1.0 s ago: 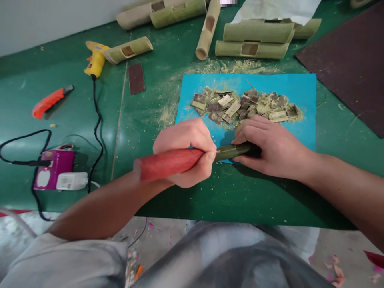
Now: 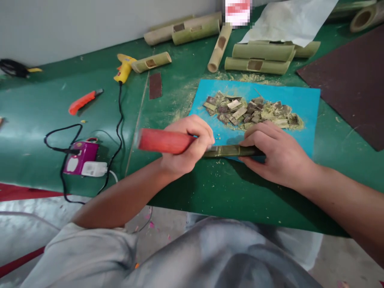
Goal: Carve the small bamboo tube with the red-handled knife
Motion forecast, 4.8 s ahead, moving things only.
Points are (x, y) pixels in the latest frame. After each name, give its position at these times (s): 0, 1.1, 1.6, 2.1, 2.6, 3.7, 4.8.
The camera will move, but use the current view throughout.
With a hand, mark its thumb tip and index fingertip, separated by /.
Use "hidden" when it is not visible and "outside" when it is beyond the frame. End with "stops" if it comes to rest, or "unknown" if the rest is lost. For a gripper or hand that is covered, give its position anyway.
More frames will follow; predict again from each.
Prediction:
red-handled carving knife: hidden (203, 116) (207, 115) (215, 120) (208, 109) (219, 113) (201, 111)
small dark green bamboo tube: (227, 150) (232, 141) (233, 140) (234, 142) (231, 141) (233, 141) (229, 140)
right hand: (243, 153)/(242, 152) (241, 148)/(238, 144) (240, 148)/(240, 143) (234, 146)/(242, 147) stops

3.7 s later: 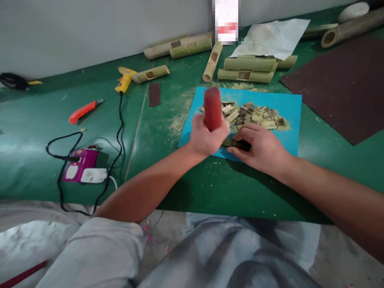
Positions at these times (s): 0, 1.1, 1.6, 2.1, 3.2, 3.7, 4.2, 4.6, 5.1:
red-handled carving knife: (213, 117) (197, 115) (196, 119) (203, 122) (205, 121) (206, 121) (209, 122) (204, 117) (202, 116)
left hand: (225, 119)/(216, 131) (224, 106)/(217, 128) (224, 111)/(217, 129) (227, 114)/(219, 129) (228, 114)/(219, 129) (229, 115)/(219, 130) (231, 117)/(214, 132) (229, 109)/(219, 127) (228, 109)/(219, 127)

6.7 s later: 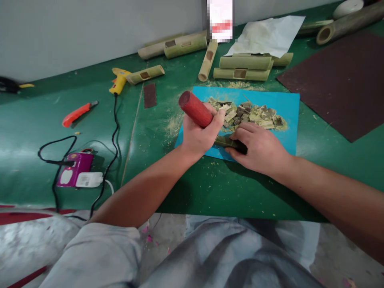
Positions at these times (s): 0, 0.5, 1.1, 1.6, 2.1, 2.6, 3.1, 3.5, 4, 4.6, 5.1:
left hand: (226, 108)/(217, 127) (222, 107)/(214, 130) (228, 111)/(211, 130) (225, 104)/(214, 124) (225, 110)/(213, 126) (222, 102)/(211, 125) (228, 111)/(215, 127) (226, 107)/(211, 127) (225, 108)/(216, 126) (226, 99)/(213, 123) (226, 113)/(216, 125)

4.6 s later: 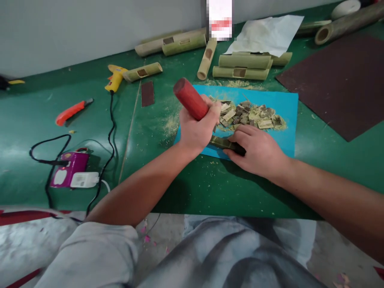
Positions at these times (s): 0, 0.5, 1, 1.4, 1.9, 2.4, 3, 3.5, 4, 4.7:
red-handled carving knife: (197, 108) (204, 111) (203, 112) (202, 113) (211, 116) (200, 115) (213, 124) (215, 127) (212, 123) (212, 119)
left hand: (226, 98)/(212, 122) (225, 112)/(215, 124) (223, 113)/(210, 128) (225, 111)/(215, 126) (221, 118)/(210, 129) (228, 108)/(216, 127) (243, 119)/(230, 133) (241, 122)/(228, 135) (231, 122)/(219, 138) (235, 114)/(224, 132)

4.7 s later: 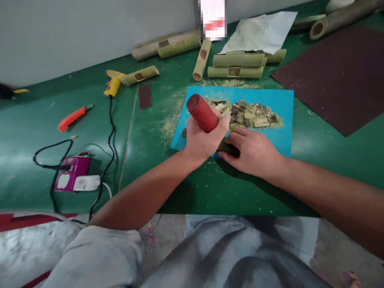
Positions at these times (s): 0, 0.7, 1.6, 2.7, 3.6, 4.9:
red-handled carving knife: (206, 119) (201, 114) (200, 113) (199, 116) (206, 118) (208, 119)
left hand: (229, 114)/(219, 132) (229, 107)/(217, 127) (229, 108)/(213, 132) (227, 108)/(217, 130) (232, 115)/(215, 138) (235, 115)/(218, 132)

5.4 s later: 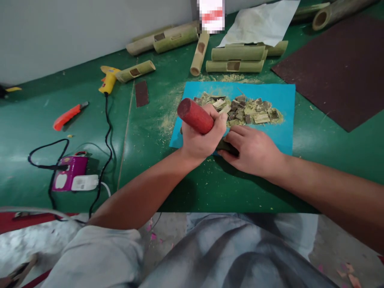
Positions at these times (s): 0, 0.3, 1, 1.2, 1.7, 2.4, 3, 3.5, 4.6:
left hand: (227, 112)/(218, 130) (235, 114)/(217, 133) (232, 107)/(218, 128) (232, 111)/(219, 129) (232, 115)/(214, 138) (229, 111)/(218, 130) (230, 113)/(218, 129) (231, 118)/(215, 137) (236, 106)/(221, 128)
right hand: (221, 149)/(226, 148) (221, 149)/(222, 148) (222, 149)/(227, 149) (222, 148)/(226, 148) (221, 150)/(227, 151) (223, 149)/(228, 149) (223, 149)/(226, 148) (222, 147)/(228, 148) (230, 143)/(229, 139)

